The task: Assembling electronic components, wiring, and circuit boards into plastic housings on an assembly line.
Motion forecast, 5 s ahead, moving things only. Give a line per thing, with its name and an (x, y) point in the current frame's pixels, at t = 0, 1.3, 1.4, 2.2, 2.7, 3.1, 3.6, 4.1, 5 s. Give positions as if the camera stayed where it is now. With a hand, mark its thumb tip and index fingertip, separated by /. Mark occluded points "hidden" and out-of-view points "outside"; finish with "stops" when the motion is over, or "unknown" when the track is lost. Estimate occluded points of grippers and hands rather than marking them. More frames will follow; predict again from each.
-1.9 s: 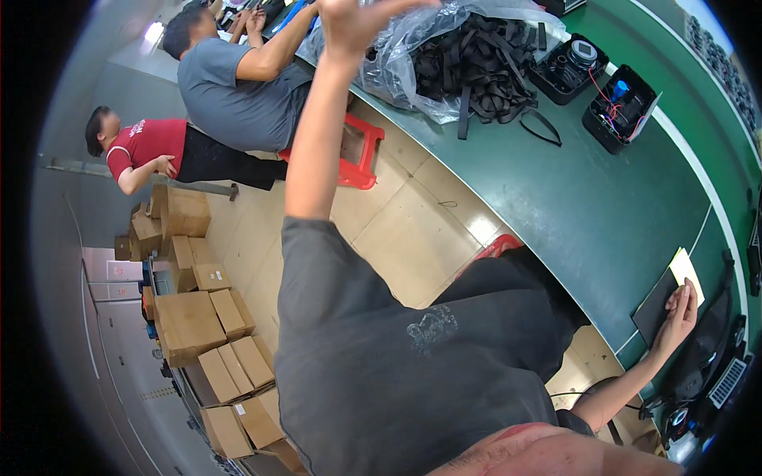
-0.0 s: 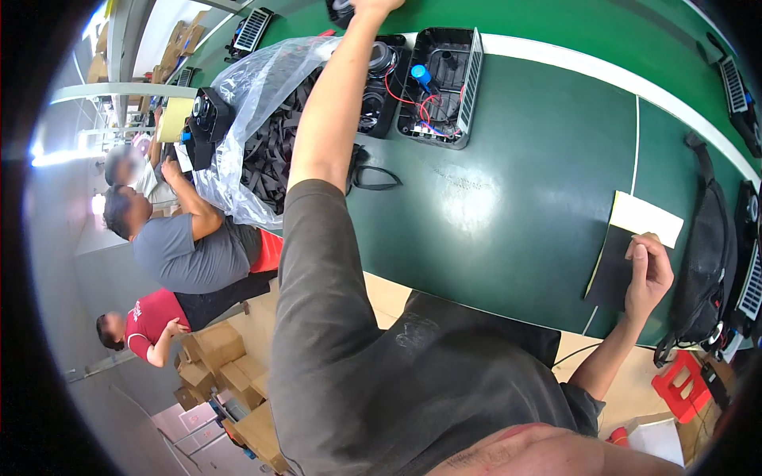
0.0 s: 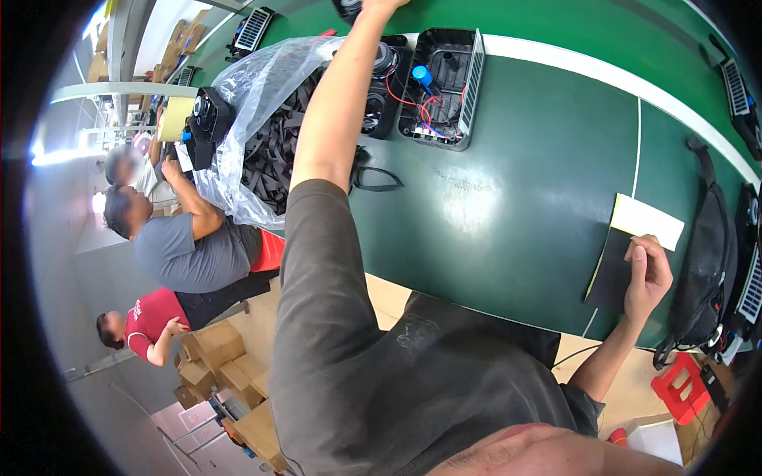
open black solar speaker housing: (348, 8) (538, 61) (551, 97) (498, 253) (493, 268) (496, 263) (497, 263) (512, 269) (499, 257)
left hand: outside outside (499, 42)/(499, 17) (484, 285)/(492, 253) (551, 213)/(568, 209) (522, 214)/(530, 205) (539, 215)/(541, 206) (536, 254)/(556, 224) (528, 258)/(529, 231)
right hand: (634, 248)/(632, 243) (631, 238)/(631, 233) (632, 237)/(632, 232) (568, 225)/(572, 212) (565, 228)/(570, 221) (567, 228)/(563, 222) (547, 270)/(566, 241) (572, 270)/(591, 238) (617, 242)/(624, 225)

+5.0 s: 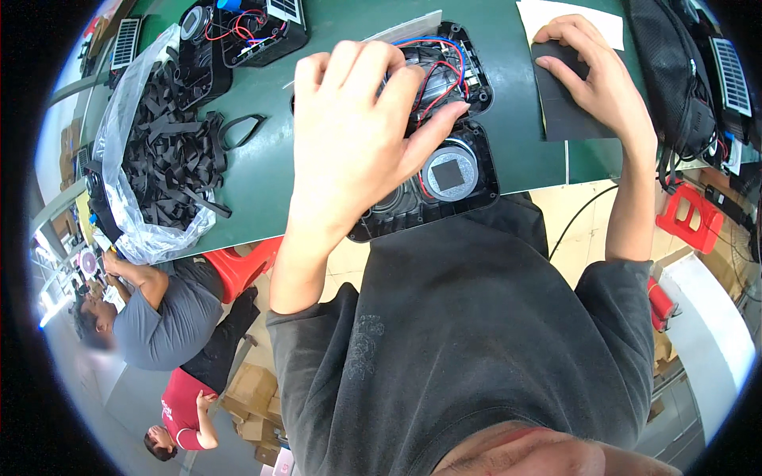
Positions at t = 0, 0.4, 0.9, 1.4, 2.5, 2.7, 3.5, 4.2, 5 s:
sheet of black adhesive strips: (574, 77) (568, 78) (545, 84) (548, 79) (551, 71) stops
small black tape piece: hidden hidden (524, 45) (521, 43) (467, 98) (469, 92) (471, 92) hidden hidden
left hand: (439, 113)/(416, 76) (451, 109)/(438, 72) (442, 101)/(430, 86) (443, 110)/(436, 97) (455, 111)/(456, 88) (458, 109)/(457, 89) (452, 105)/(449, 96) (406, 53)/(420, 29) (428, 57)/(418, 42)
right hand: (547, 62)/(544, 38) (549, 63)/(555, 46) (534, 61)/(537, 51) (529, 53)/(526, 23) (475, 97)/(481, 88) (492, 101)/(498, 93) (495, 95)/(497, 89) (444, 36)/(453, 27) (481, 56)/(468, 41)

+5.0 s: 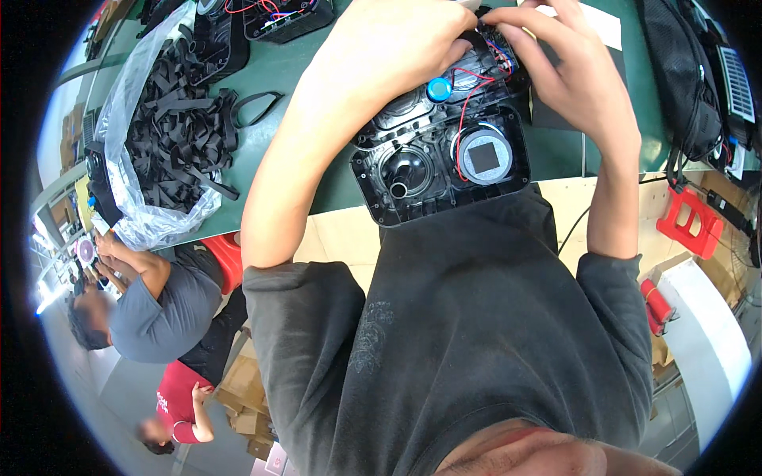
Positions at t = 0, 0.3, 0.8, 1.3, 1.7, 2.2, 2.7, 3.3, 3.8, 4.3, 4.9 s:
black strap loop: (256, 108) (256, 108) (256, 108) (256, 108) (256, 108) (254, 85) (251, 74) (497, 52) (502, 23) (503, 9) (502, 8)
left hand: (460, 42)/(449, 28) (472, 44)/(463, 25) (465, 48)/(449, 31) (472, 44)/(478, 25) (478, 49)/(479, 32) (293, 87)/(266, 98) (263, 77)/(250, 88) (448, 123)/(462, 104) (476, 62)/(461, 46) (467, 55)/(460, 48) (464, 49)/(457, 45)
right hand: (512, 45)/(500, 29) (512, 91)/(522, 58) (497, 94)/(504, 32) (511, 122)/(516, 68) (531, 110)/(519, 48) (597, 86)/(557, 26) (568, 84)/(554, 39) (526, 42)/(502, 30) (522, 9)/outside (495, 6)/outside (512, 9)/outside

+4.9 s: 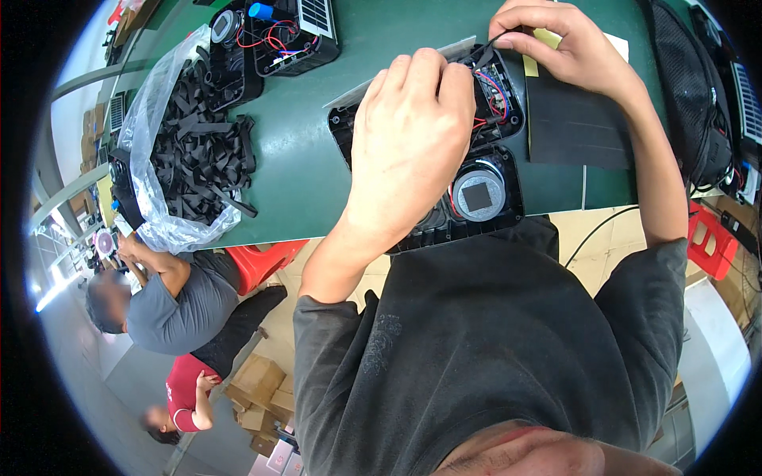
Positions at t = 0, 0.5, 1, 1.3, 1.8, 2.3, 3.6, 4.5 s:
open black solar speaker housing: (438, 148) (438, 148) (438, 148) (430, 142) (439, 109) hidden hidden hidden
sheet of black adhesive strips: (579, 102) (579, 102) (579, 102) (579, 102) (592, 70) (597, 65) (586, 64) (589, 62)
black strap loop: (498, 44) (512, 41) (520, 41) (504, 21) outside hidden hidden hidden
left hand: (460, 89)/(452, 86) (476, 98)/(479, 59) (431, 225)/(410, 141) (412, 245)/(390, 193) (449, 230)/(428, 200) outside outside outside
right hand: (505, 46)/(492, 35) (531, 40)/(523, 31) (556, 39)/(533, 22) (561, 31)/(550, 18) (581, 46)/outside (602, 67)/(607, 9) (609, 79)/(610, 9) (605, 69)/(610, 6)

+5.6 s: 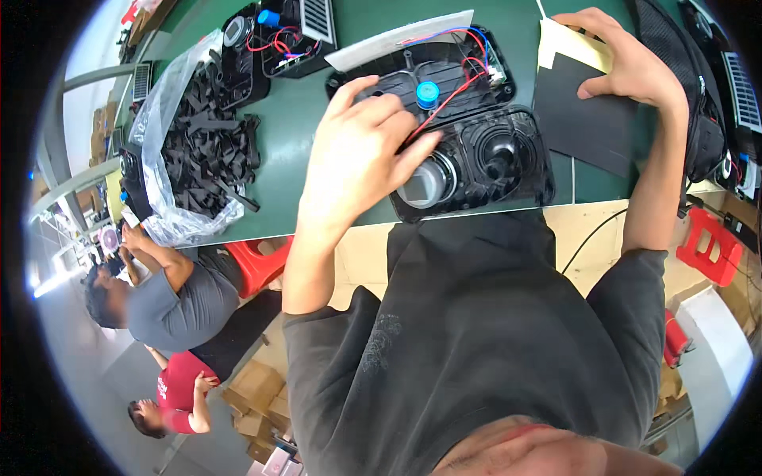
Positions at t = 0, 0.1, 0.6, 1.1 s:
open black solar speaker housing: (441, 119) (443, 126) (437, 140) (436, 153)
sheet of black adhesive strips: (586, 98) (584, 98) (564, 96) (564, 96)
left hand: (422, 139)/(409, 133) (431, 149)/(416, 141) (439, 228)/(418, 143) (435, 116)/(441, 73)
right hand: (592, 92)/(556, 22) (585, 85)/(553, 18) (479, 82)/(477, 55) (487, 80)/(485, 61)

